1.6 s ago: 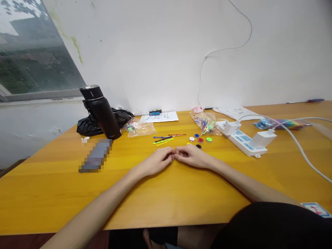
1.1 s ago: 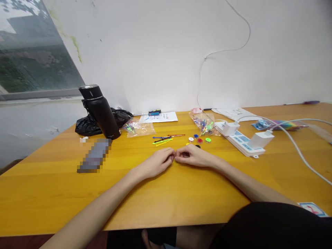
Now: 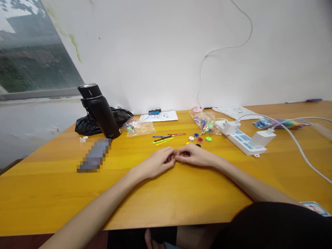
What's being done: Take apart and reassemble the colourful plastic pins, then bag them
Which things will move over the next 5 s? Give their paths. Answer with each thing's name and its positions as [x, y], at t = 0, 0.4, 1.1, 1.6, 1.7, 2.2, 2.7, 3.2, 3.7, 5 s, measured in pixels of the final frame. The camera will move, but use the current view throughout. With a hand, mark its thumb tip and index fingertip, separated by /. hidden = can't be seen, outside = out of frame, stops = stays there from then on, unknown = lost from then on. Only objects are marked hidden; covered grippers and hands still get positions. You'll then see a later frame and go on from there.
white plastic disc: [191, 138] [191, 138] [191, 138] [191, 138] [191, 138] [191, 138] [191, 138] [185, 140] [177, 142] [172, 154]
right hand: [176, 159]/[181, 163] [177, 158]/[179, 163] [176, 158]/[177, 162] [176, 159]/[178, 163] [176, 159]/[178, 163] [177, 159]/[178, 163] [187, 137]/[187, 140] [187, 136]/[183, 138] [182, 143]/[177, 143] [183, 141]/[179, 141]

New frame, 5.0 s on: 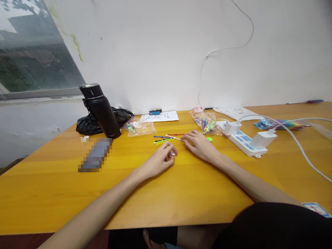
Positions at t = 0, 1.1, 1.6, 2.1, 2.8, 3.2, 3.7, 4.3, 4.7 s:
white plastic disc: [173, 154] [170, 147] [174, 148] [174, 149] [174, 150] [176, 151] [176, 148] [178, 144] [172, 137]
white plastic pin: [173, 137] [174, 144] [175, 144] [175, 147] [174, 147] [175, 150] [175, 148] [176, 144] [173, 135]
left hand: [174, 158]/[178, 156] [174, 146]/[172, 143] [177, 149]/[174, 146] [178, 151]/[175, 149] [179, 150]/[175, 149] [179, 153]/[176, 151] [178, 150]/[176, 149] [176, 148]/[175, 153] [174, 143]/[173, 147]
right hand: [184, 141]/[179, 141] [180, 144]/[179, 145] [180, 145]/[178, 145] [178, 148]/[174, 148] [176, 155]/[174, 149] [178, 155]/[176, 151] [178, 153]/[175, 150] [181, 144]/[176, 143] [183, 140]/[178, 131]

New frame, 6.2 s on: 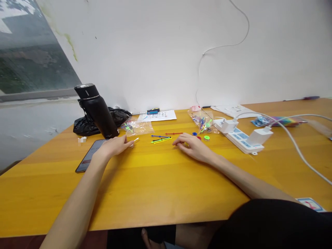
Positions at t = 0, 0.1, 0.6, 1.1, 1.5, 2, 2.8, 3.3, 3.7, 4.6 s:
white plastic pin: [134, 140] [133, 141] [133, 140] [126, 145] stops
yellow plastic disc: hidden hidden hidden [171, 149] [164, 146] [166, 147] [162, 140] [166, 142] [170, 144] [172, 146]
yellow plastic pin: hidden hidden hidden hidden hidden [172, 146] [175, 153] [172, 147] [172, 148] [175, 147]
left hand: [134, 142]/[126, 145] [133, 145]/[128, 145] [134, 140]/[127, 141] [176, 155]/[174, 150] [167, 148]/[168, 146] [170, 150]/[169, 148] [166, 142]/[165, 138] [166, 142]/[167, 139] [170, 146]/[172, 141] [173, 151]/[174, 143]
right hand: [180, 144]/[174, 146] [182, 141]/[177, 143] [186, 146]/[183, 145] [174, 153]/[174, 151] [176, 149]/[172, 150] [177, 146]/[174, 146] [177, 152]/[177, 152] [175, 147]/[175, 148] [174, 149]/[172, 148] [174, 148]/[175, 148]

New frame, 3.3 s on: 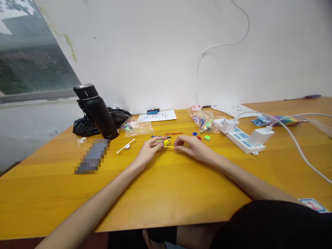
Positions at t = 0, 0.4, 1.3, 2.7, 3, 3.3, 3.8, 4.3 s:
yellow plastic disc: [166, 142] [170, 144] [172, 146] [171, 148] [173, 149] [173, 150] stops
yellow plastic pin: [172, 147] [172, 148] [175, 147] [176, 148] [176, 149] [177, 151] stops
left hand: [166, 143]/[167, 139] [170, 147]/[172, 141] [173, 152]/[174, 143] [175, 153]/[176, 146] [175, 154]/[176, 147] [175, 155]/[178, 149] stops
right hand: [176, 148]/[175, 149] [175, 149]/[172, 148] [174, 149]/[175, 148] [173, 150]/[175, 145] [173, 152]/[170, 147] [174, 155]/[170, 150] stops

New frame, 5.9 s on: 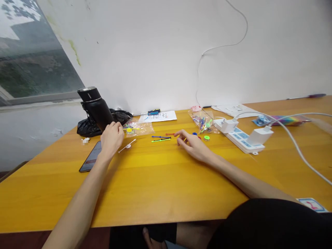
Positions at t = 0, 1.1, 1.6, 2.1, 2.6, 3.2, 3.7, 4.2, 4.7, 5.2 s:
yellow plastic disc: [129, 130] hidden [130, 141] stops
yellow plastic pin: [130, 129] hidden [128, 141] stops
black plastic disc: hidden hidden hidden [189, 146] [171, 156] [171, 156] [170, 156] [169, 154] stops
black plastic pin: [162, 139] [162, 139] [162, 139] [162, 139] [162, 139] [162, 139] [172, 145] [173, 144] [175, 146] [176, 142]
left hand: [120, 127]/[123, 131] [132, 134]/[132, 135] [154, 144]/[156, 146] [158, 147]/[160, 148] [174, 160]/[173, 156] [173, 160]/[171, 156] [172, 159]/[172, 155] [171, 158]/[171, 154] stops
right hand: [178, 139]/[175, 138] [188, 143]/[184, 140] [191, 146]/[188, 144] [192, 148]/[190, 147] [173, 157]/[174, 154] [176, 149]/[169, 140] [179, 144]/[178, 145] [179, 143]/[178, 144] [181, 143]/[181, 146] [182, 140]/[181, 143]

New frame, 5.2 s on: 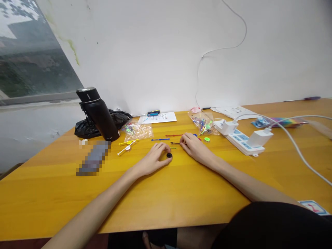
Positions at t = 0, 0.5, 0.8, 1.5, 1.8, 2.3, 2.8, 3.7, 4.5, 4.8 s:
black plastic disc: [169, 155] [167, 149] [168, 147] [170, 148] [170, 148] [172, 154] [172, 155] [171, 153] [156, 140] [152, 136]
black plastic pin: [177, 143] [175, 141] [170, 147] [167, 150] [169, 150] [172, 155] [172, 156] [170, 154] [154, 140] [150, 138]
left hand: [172, 158]/[171, 155] [171, 152]/[169, 148] [171, 150]/[170, 146] [170, 152]/[173, 148] [172, 153]/[175, 147] [173, 155]/[177, 149] [173, 159]/[179, 152] [173, 156]/[176, 150] [157, 135]/[160, 139] [152, 132]/[155, 134]
right hand: [182, 142]/[181, 145] [178, 142]/[178, 143] [175, 147]/[174, 147] [173, 151]/[174, 152] [172, 150]/[172, 145] [172, 158]/[175, 156] [173, 158]/[176, 157] [172, 156]/[174, 157] [174, 161]/[173, 163] [174, 159]/[172, 162]

